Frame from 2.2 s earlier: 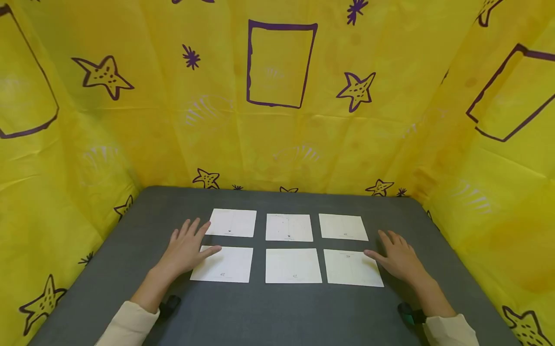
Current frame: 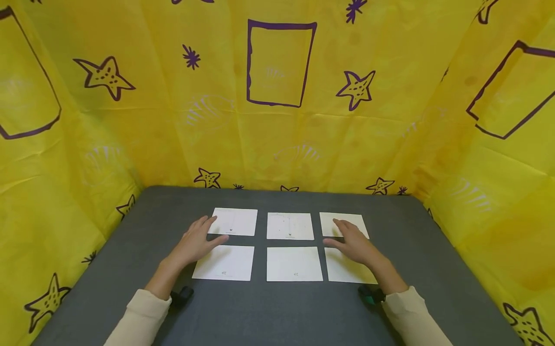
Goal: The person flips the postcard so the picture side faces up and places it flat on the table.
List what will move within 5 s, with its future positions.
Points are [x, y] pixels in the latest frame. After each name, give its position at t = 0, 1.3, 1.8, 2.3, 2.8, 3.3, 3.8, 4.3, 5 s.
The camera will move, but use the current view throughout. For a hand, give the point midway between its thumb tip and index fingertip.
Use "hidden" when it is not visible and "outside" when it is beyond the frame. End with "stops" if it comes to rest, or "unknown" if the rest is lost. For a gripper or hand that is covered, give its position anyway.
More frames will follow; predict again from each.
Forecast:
left hand: [216, 228] [216, 222] [216, 221] [215, 219] [214, 220] [213, 221] [204, 223] [202, 224] [206, 215]
right hand: [327, 232] [280, 222] [265, 219] [254, 218] [244, 220] [242, 222] [248, 224] [252, 219] [254, 215]

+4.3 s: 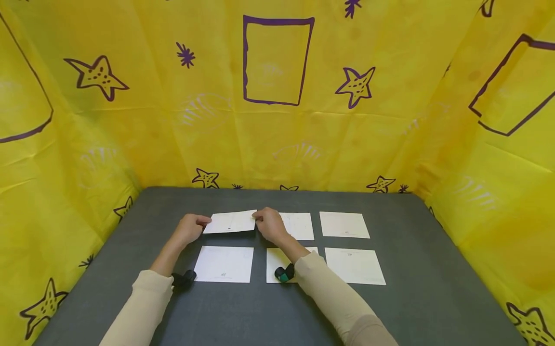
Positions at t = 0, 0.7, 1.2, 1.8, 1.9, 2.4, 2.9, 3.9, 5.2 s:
left hand: [200, 226] [204, 216] [201, 214] [202, 212] [202, 212] [201, 211] [203, 210] [205, 215] [202, 222]

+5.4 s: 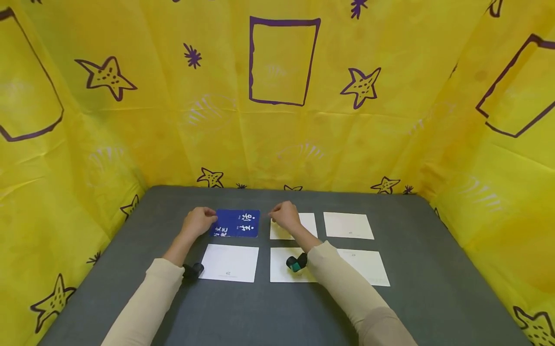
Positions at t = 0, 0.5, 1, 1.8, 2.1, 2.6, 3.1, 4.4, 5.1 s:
blue and white postcard with small text: [294, 226] [294, 226] [294, 226] [294, 226] [294, 226] [294, 226] [294, 227] [294, 215] [296, 214]
left hand: [210, 218] [230, 214] [252, 217] [267, 225] [270, 227] [270, 227] [268, 225] [267, 215] [267, 211]
right hand: [266, 216] [285, 211] [302, 215] [310, 223] [308, 228] [311, 225] [314, 225] [317, 218] [318, 216]

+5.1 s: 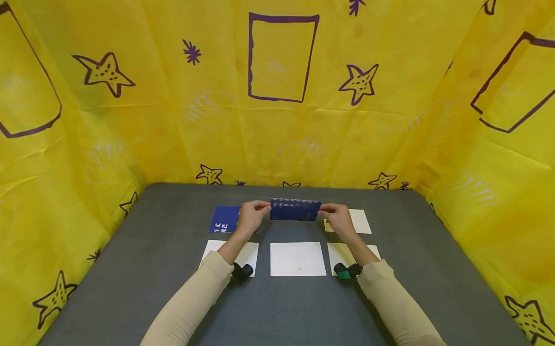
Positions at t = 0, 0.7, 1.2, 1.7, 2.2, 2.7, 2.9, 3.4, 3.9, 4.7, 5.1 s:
blue and white postcard with small text: [295, 210] [294, 210] [293, 212] [293, 214] [292, 217] [292, 220] stops
left hand: [267, 207] [266, 207] [266, 207] [267, 210] [267, 215] [264, 221] [265, 221] [267, 218] [292, 215] [326, 225] [330, 226]
right hand: [317, 212] [316, 209] [315, 210] [314, 212] [313, 217] [310, 219] [311, 219] [319, 217] [342, 215] [365, 221] [364, 222]

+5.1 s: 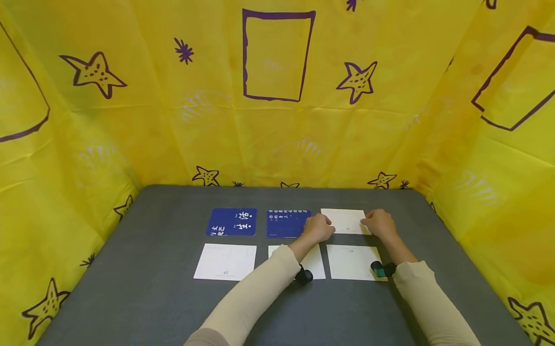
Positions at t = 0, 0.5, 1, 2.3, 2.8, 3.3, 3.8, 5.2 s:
left hand: [329, 228] [330, 226] [324, 224] [320, 220] [323, 217] [325, 216] stops

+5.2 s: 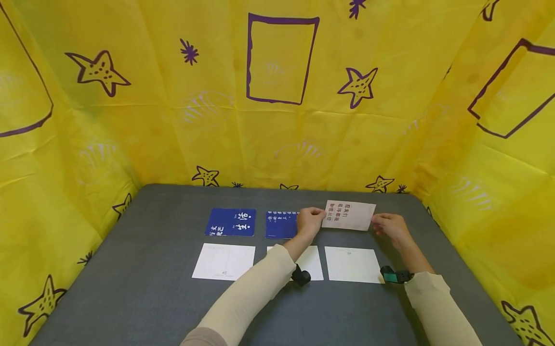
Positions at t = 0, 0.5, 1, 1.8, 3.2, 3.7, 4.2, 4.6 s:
pale pink postcard with red text: [349, 215] [346, 218] [345, 219] [346, 224] stops
left hand: [323, 214] [321, 215] [320, 216] [320, 226] [320, 234] [296, 236] [260, 238] [236, 239]
right hand: [371, 220] [369, 220] [368, 221] [367, 225] [365, 229] [352, 230] [325, 239] [300, 244]

